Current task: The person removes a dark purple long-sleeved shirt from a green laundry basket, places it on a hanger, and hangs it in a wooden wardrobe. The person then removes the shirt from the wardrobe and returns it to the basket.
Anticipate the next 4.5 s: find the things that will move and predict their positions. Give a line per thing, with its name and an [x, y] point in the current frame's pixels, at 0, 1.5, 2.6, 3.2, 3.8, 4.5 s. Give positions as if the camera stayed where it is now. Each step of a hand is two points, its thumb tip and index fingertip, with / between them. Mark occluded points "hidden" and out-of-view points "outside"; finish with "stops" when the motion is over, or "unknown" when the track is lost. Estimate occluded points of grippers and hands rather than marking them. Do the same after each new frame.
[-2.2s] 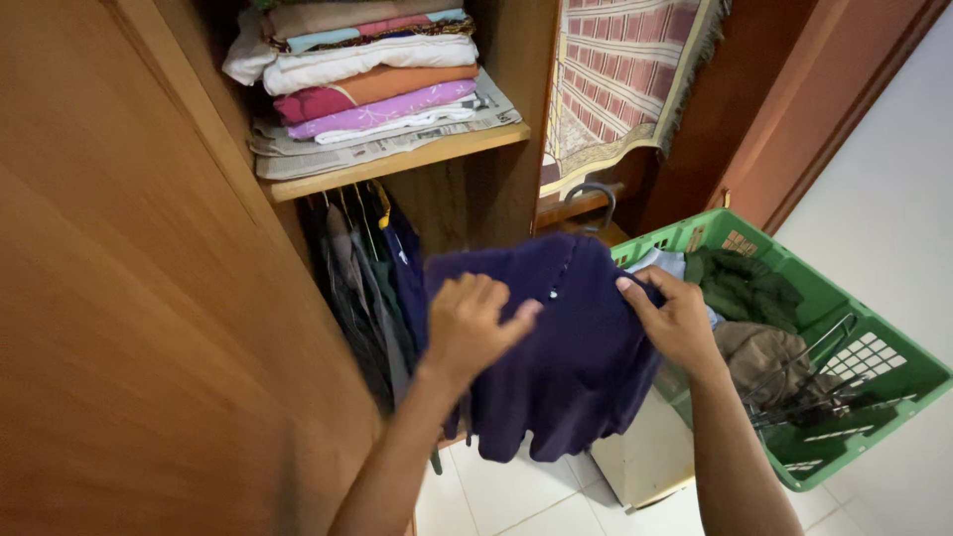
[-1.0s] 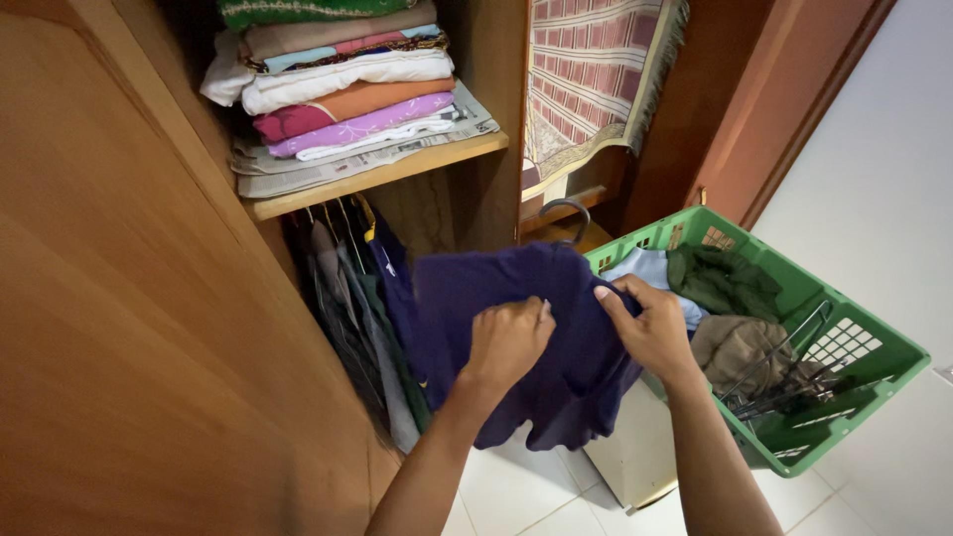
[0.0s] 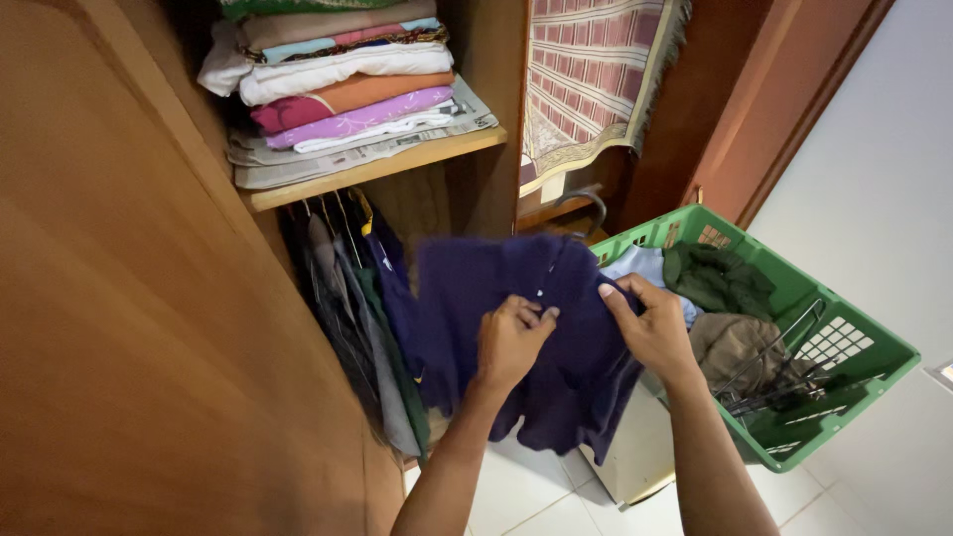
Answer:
dark purple long-sleeved shirt: [529, 342] [509, 334] [499, 330] [497, 321] [489, 326] [506, 321]
black plastic hanger: [581, 226] [525, 211] [488, 190] [494, 193] [487, 187] [530, 179]
left hand: [550, 309]/[536, 314] [491, 294]/[477, 286] [457, 230]/[430, 237] [460, 233]/[433, 238] [454, 229]/[426, 234] [416, 245]/[412, 241]
right hand: [604, 291]/[609, 295] [566, 255]/[581, 267] [628, 265]/[633, 243] [594, 221]/[603, 212] [635, 247]/[635, 236] [596, 235]/[606, 232]

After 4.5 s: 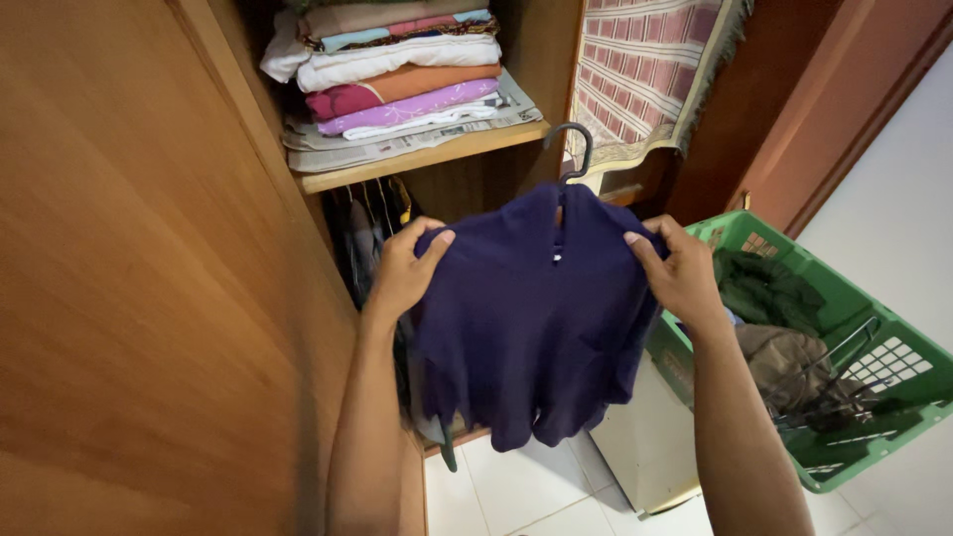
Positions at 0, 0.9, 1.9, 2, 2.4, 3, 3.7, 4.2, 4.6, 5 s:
dark purple long-sleeved shirt: [533, 316] [546, 311] [546, 326] [547, 325] [544, 327] [532, 324] [555, 327] [582, 348] [570, 346] [511, 319]
black plastic hanger: [567, 176] [578, 169] [585, 181] [583, 184] [584, 187] [566, 177] [579, 185] [585, 213] [569, 209] [494, 196]
left hand: [450, 234]/[446, 231] [476, 226]/[467, 202] [531, 224]/[527, 210] [532, 226]/[529, 211] [512, 233]/[499, 223] [492, 222]/[472, 221] [510, 228]/[489, 228] [525, 250]/[507, 249] [501, 273]/[468, 253] [447, 268]/[420, 243]
right hand: [631, 236]/[641, 233] [639, 236]/[646, 236] [640, 248]/[644, 234] [638, 249]/[641, 232] [638, 251]/[641, 236] [665, 247]/[656, 241] [687, 257]/[659, 272] [673, 291]/[672, 298] [635, 289]/[642, 304] [533, 264]/[541, 276]

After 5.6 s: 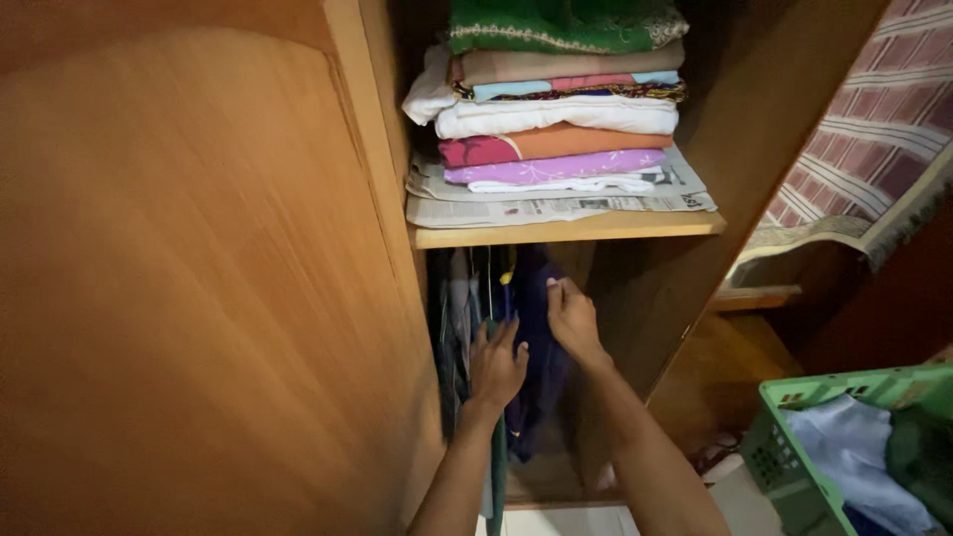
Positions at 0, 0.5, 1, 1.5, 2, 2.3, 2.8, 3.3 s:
dark purple long-sleeved shirt: [536, 350] [532, 351] [535, 348] [532, 306] [532, 306] [532, 306] [532, 306] hidden
left hand: [523, 346]/[514, 318] [526, 344]/[514, 316] [526, 344]/[514, 315] [540, 339]/[532, 324] [820, 467]/[820, 452] [927, 496]/[920, 482] [917, 524]/[893, 497] outside/[906, 534]
right hand: [552, 281]/[553, 295] [540, 283]/[540, 291] [543, 287]/[546, 290] [678, 364]/[686, 352] outside outside outside outside

